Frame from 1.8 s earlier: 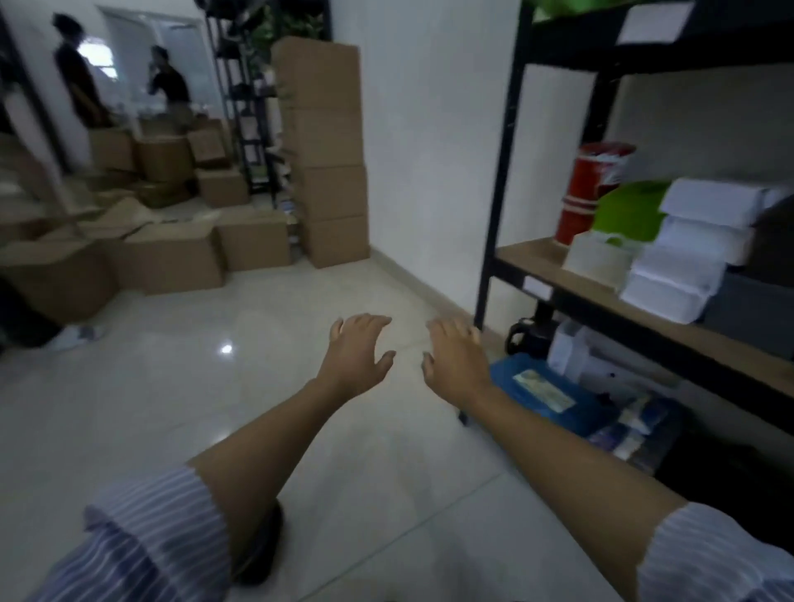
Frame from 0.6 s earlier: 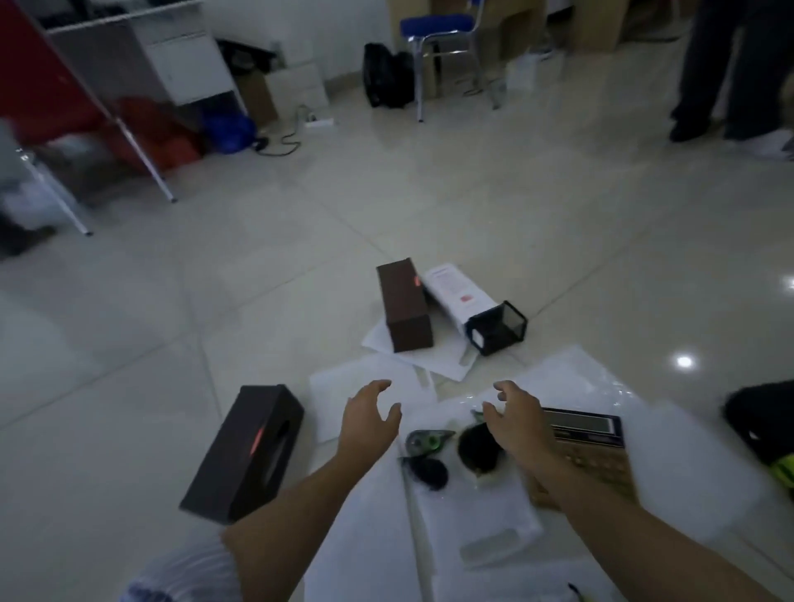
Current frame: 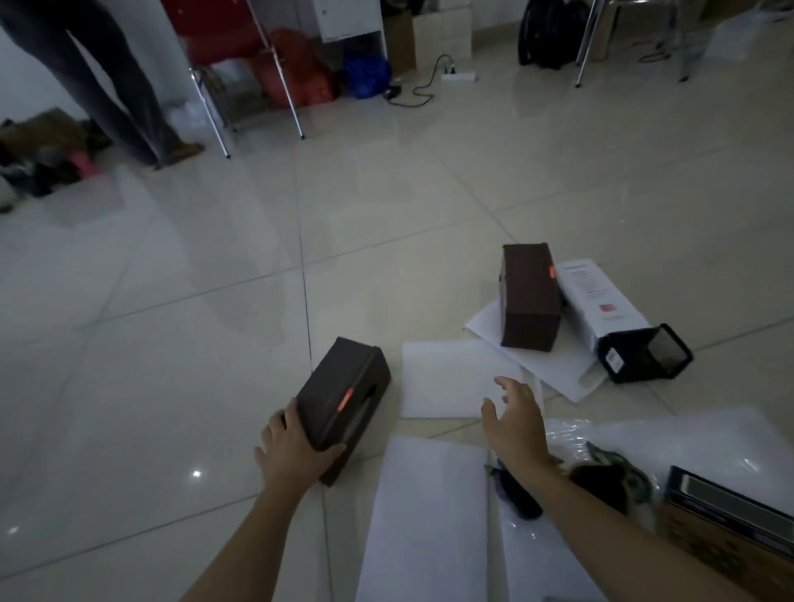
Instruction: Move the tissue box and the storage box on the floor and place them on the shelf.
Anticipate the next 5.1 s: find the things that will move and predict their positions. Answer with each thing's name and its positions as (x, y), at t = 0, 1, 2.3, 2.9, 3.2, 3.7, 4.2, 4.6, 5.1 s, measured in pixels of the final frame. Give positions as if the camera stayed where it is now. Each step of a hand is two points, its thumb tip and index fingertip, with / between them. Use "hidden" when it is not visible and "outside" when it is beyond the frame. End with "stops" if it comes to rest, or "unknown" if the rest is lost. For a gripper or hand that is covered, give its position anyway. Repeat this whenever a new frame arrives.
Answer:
dark brown tissue box: (341, 403) (390, 355) hidden hidden hidden hidden hidden hidden hidden
left hand: (346, 443)/(290, 399) (375, 367)/(373, 373) outside unknown
right hand: (487, 399)/(494, 378) (500, 314)/(541, 296) unknown

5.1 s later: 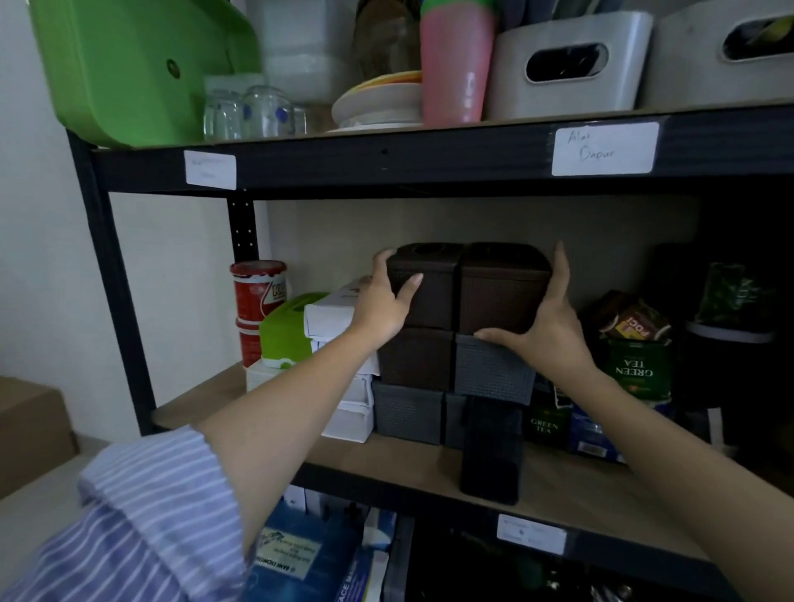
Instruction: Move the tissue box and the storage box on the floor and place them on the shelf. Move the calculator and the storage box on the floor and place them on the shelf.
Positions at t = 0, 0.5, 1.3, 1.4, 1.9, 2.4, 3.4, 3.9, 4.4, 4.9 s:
left hand: (418, 272)/(392, 250) (419, 312)/(374, 257) (151, 573)/(146, 521) outside outside unknown
right hand: (475, 333)/(559, 243) (470, 327)/(563, 257) (246, 550)/(251, 517) outside/(182, 574) outside unknown

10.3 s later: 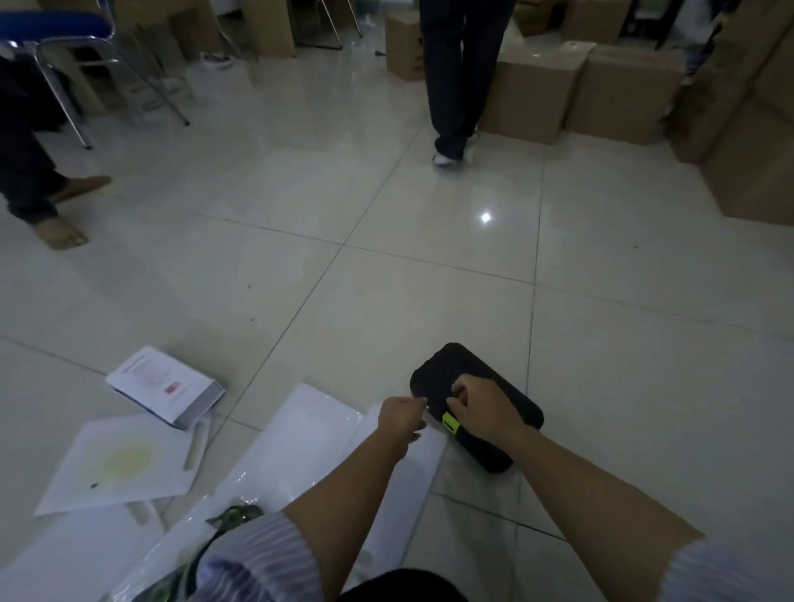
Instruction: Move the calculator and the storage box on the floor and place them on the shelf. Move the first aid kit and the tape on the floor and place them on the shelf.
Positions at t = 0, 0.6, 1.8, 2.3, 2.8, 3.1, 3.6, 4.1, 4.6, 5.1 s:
black case with green latch: (476, 400) (476, 402) outside outside outside outside outside hidden hidden hidden
left hand: (425, 400)/(424, 406) (431, 377)/(399, 374) outside outside outside outside outside (391, 376)/(386, 362) (127, 545)/(125, 541) (98, 518)/(92, 513)
right hand: (450, 398)/(452, 396) (495, 417)/(515, 440) outside outside outside outside outside (428, 346)/(427, 352) (200, 470)/(210, 477) (171, 468)/(186, 453)

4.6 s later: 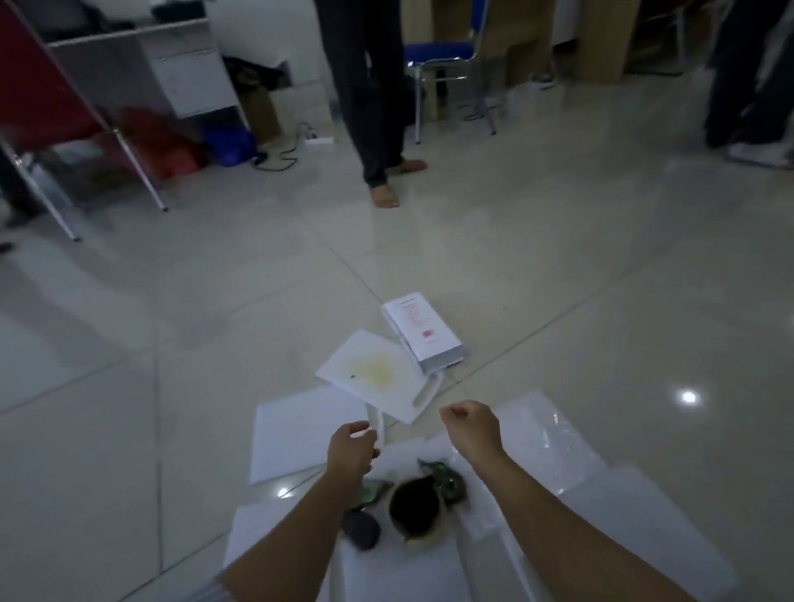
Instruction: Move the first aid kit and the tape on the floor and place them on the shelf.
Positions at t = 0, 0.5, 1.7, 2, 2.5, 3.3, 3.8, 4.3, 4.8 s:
white first aid box: (422, 331) (422, 331) (409, 359) (364, 378) (291, 460) (309, 505) (323, 510) (336, 488) (482, 390)
roll of clear packing tape: (417, 513) (417, 513) (417, 513) (417, 513) (417, 513) (417, 513) (417, 513) (411, 494) (567, 397)
bunch of correction tape dispensers: (414, 505) (414, 505) (414, 505) (414, 505) (413, 504) (437, 476) (473, 504) (486, 498) (486, 498)
left hand: (375, 434)/(371, 429) (360, 400)/(357, 394) (378, 372)/(389, 380) (371, 373)/(357, 387) (294, 466)/(271, 476) (307, 506)/(282, 511) (322, 511)/(304, 510) (330, 495)/(334, 483) (465, 381)/(474, 388)
right hand: (447, 411)/(448, 424) (415, 396)/(426, 391) (410, 397)/(427, 365) (370, 440)/(388, 387) (405, 555)/(417, 462) (441, 446)/(449, 469) (474, 473)/(490, 472) (398, 529)/(410, 455) (589, 376)/(541, 374)

